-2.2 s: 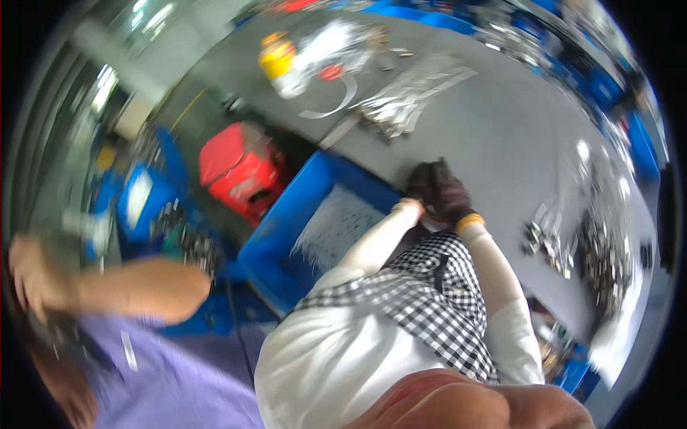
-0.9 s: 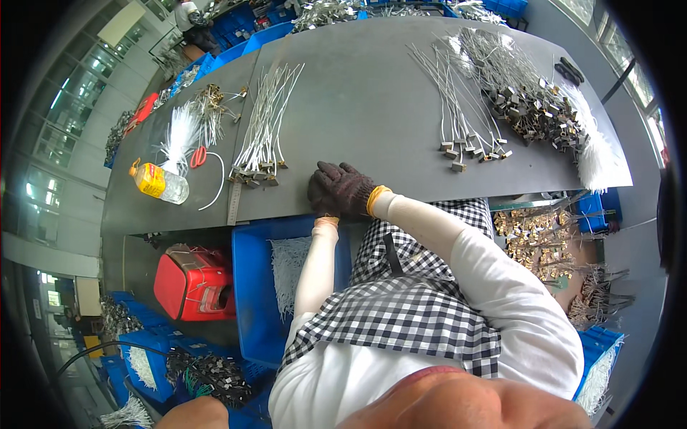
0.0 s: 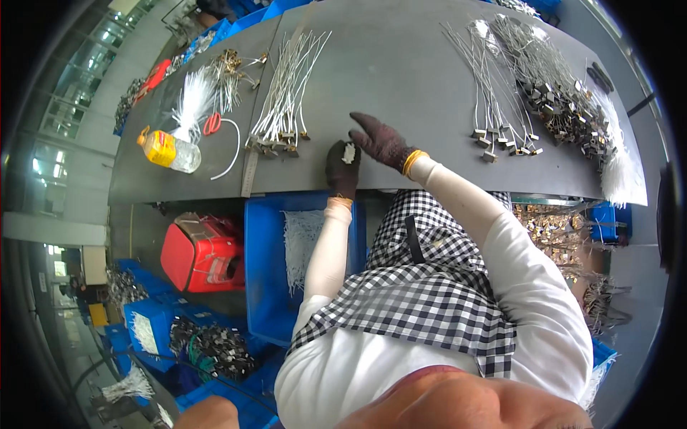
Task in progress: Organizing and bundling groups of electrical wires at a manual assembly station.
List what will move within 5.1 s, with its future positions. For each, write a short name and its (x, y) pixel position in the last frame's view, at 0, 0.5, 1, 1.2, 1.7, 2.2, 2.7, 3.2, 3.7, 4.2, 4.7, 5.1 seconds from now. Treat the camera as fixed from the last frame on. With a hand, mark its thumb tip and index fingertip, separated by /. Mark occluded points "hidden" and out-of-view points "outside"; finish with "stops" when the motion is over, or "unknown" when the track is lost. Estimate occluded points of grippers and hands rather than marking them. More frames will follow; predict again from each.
bundle of short white sleeves: (349, 153) (341, 153) (332, 152) (329, 151) (340, 141) (350, 140) (364, 139) (363, 135) (356, 132) (387, 132) (374, 147) (432, 138)
left hand: (357, 149)/(350, 145) (344, 159)/(343, 148) (349, 151)/(341, 144) (324, 139)/(325, 131) (337, 127)/(344, 117) (356, 130)/(363, 118) (372, 129)/(379, 113) (389, 134)/(391, 130) (374, 129)/(383, 121) (401, 121)/(415, 109) (385, 139)/(392, 138) (446, 140)/(447, 138)
right hand: (351, 134)/(354, 113) (330, 168)/(330, 153) (323, 165)/(318, 147) (352, 116)/(348, 98) (355, 114)/(358, 94) (395, 103)/(384, 93) (412, 97)/(400, 86) (405, 97)/(388, 78) (417, 74)/(394, 51) (418, 112)/(422, 86) (512, 170)/(513, 159) (523, 163)/(529, 151)

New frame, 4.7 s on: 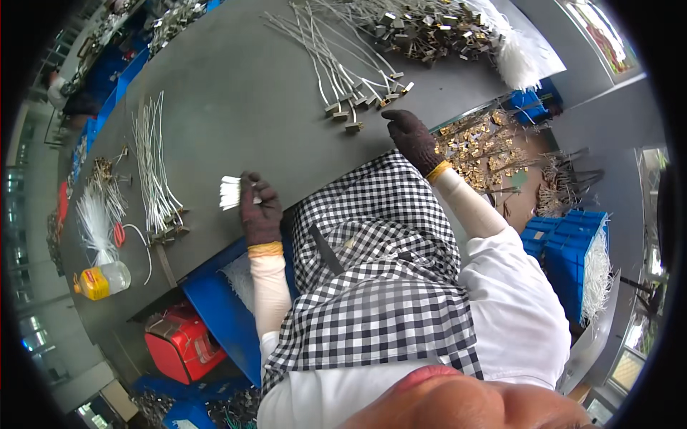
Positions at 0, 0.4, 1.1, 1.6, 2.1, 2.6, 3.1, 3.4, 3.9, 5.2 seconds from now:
bundle of short white sleeves: (236, 193) (281, 151) (328, 81) (334, 87) (351, 78) (348, 83) (352, 79) (351, 80) (324, 70) (337, 83)
left hand: (241, 179)/(248, 173) (295, 144)/(296, 140) (336, 89)/(328, 89) (337, 97)/(331, 95) (353, 88)/(349, 84) (350, 91)/(348, 88) (352, 87)/(351, 84) (348, 92)/(349, 84) (333, 79)/(330, 82) (340, 93)/(337, 89)
right hand: (386, 124)/(382, 112) (394, 110)/(394, 95) (429, 101)/(433, 89) stops

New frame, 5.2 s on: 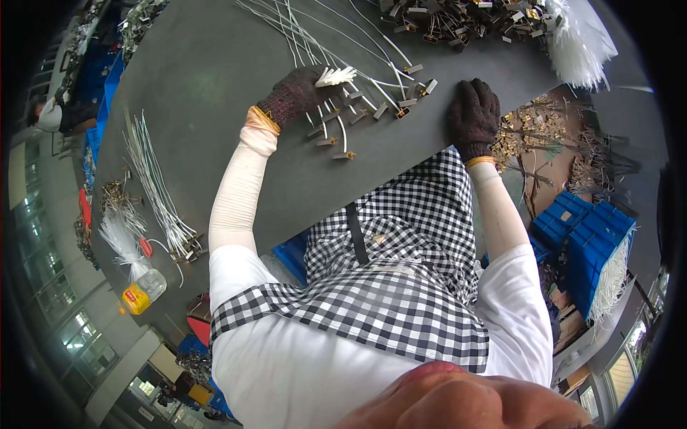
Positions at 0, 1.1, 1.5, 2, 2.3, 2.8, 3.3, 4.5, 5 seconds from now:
bundle of short white sleeves: (335, 77) (400, 98) (425, 66) (353, 49) (376, 56) (426, 64) (406, 47) (360, 83) (331, 97)
small bunch of sleeved wires with metal ends: (324, 60) (327, 63) (328, 59) (316, 45) (310, 57) stops
white wire with metal end: hidden hidden hidden hidden (445, 39) (441, 52) (459, 131) (371, 67) (322, 70)
left hand: (340, 93)/(337, 83) (383, 105)/(400, 86) (417, 72)/(414, 55) (376, 63)/(379, 66) (404, 66)/(408, 73) (454, 82)/(456, 85) (434, 69)/(438, 61) (381, 88)/(394, 84) (357, 102)/(360, 94)

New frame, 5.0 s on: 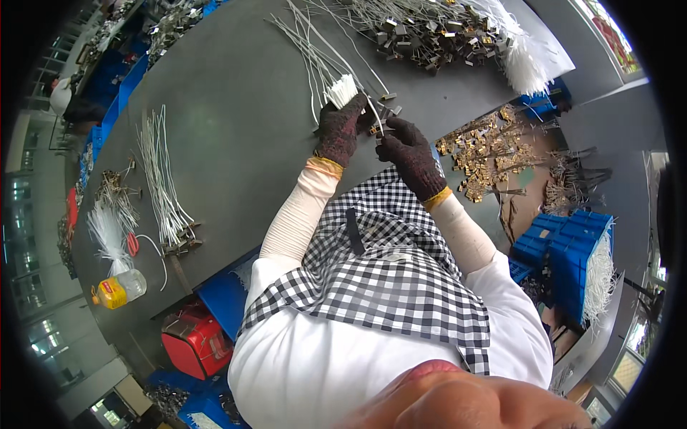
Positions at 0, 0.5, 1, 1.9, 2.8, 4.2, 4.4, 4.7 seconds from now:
bundle of short white sleeves: (342, 93) (351, 92) (324, 86) (419, 85) (369, 74) (427, 99) (418, 83) (370, 53)
white wire with metal end: hidden hidden hidden (453, 131) (400, 101) hidden hidden hidden
white wire with metal end: hidden hidden hidden hidden hidden (449, 119) (450, 134) (425, 121)
left hand: (362, 97)/(363, 94) (367, 98)/(366, 100) (344, 94)/(344, 102) (436, 99)/(439, 90) (380, 79)/(391, 79) (440, 107)/(442, 105) (432, 98)/(440, 88) (386, 54)/(391, 52)
right hand: (388, 136)/(388, 123) (379, 133)/(382, 118) (425, 68)/(431, 60) (475, 253)/(471, 253) (451, 222)/(447, 221) (479, 228)/(475, 231) (475, 261)/(472, 265) (472, 259)/(470, 263)

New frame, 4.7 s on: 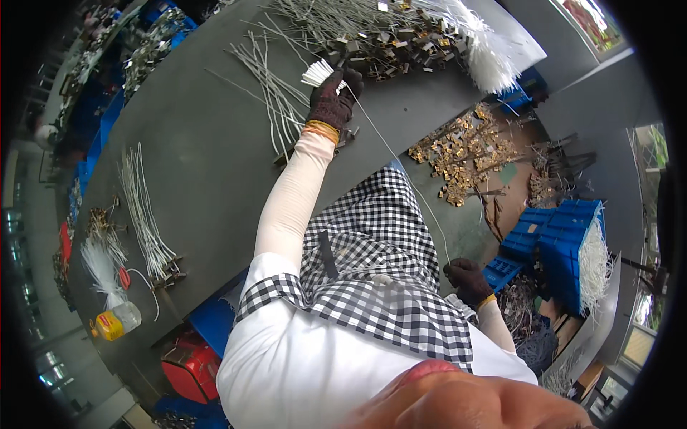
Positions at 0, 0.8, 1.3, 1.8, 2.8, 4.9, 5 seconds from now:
bundle of short white sleeves: (320, 76) (326, 114) (301, 125) (269, 114) (177, 195) (206, 280) (193, 247)
white wire with metal end: (381, 137) (317, 89) (293, 93) (269, 91) hidden hidden hidden
left hand: (336, 74)/(342, 71) (344, 123)/(353, 116) (326, 144)/(333, 126) (291, 114)/(299, 108) (204, 187)/(207, 186) (239, 397)/(242, 387) (216, 262)/(224, 256)
right hand: (449, 269)/(447, 272) (391, 185)/(386, 171) (338, 142)/(336, 123) (322, 139)/(319, 129) outside outside outside

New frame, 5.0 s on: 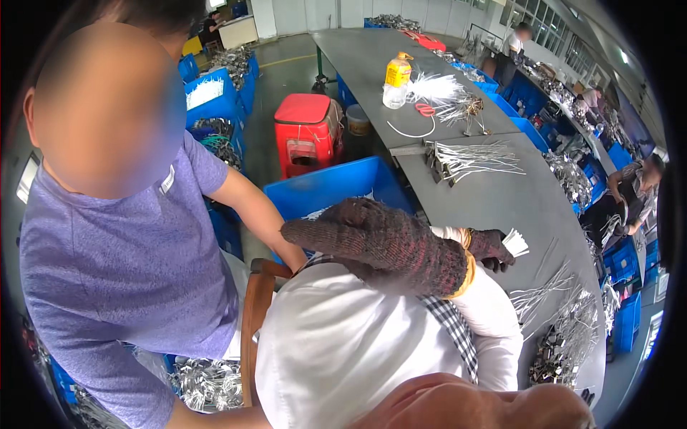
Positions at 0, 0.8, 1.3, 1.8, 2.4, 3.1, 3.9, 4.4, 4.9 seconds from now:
bundle of short white sleeves: (514, 243) (505, 290) (508, 289) (501, 247) (510, 268) (505, 277) (508, 294) (508, 309) (529, 305)
white wire with metal end: hidden hidden hidden hidden hidden hidden (523, 368) (504, 380) (500, 379)
left hand: (499, 254)/(493, 257) (493, 301)/(494, 303) (505, 302)/(504, 305) (500, 260)/(501, 262) (508, 282)/(508, 284) (502, 291)/(501, 293) (500, 306)/(500, 312) (504, 320)/(503, 324) (525, 317)/(524, 322)
right hand: (343, 261)/(301, 233) (484, 345)/(492, 336) (471, 389)/(477, 388) (476, 383)/(484, 380) (484, 381)/(491, 380) (517, 365)/(517, 371) (505, 371)/(505, 376) (415, 415)/(410, 414) (395, 423)/(392, 421)

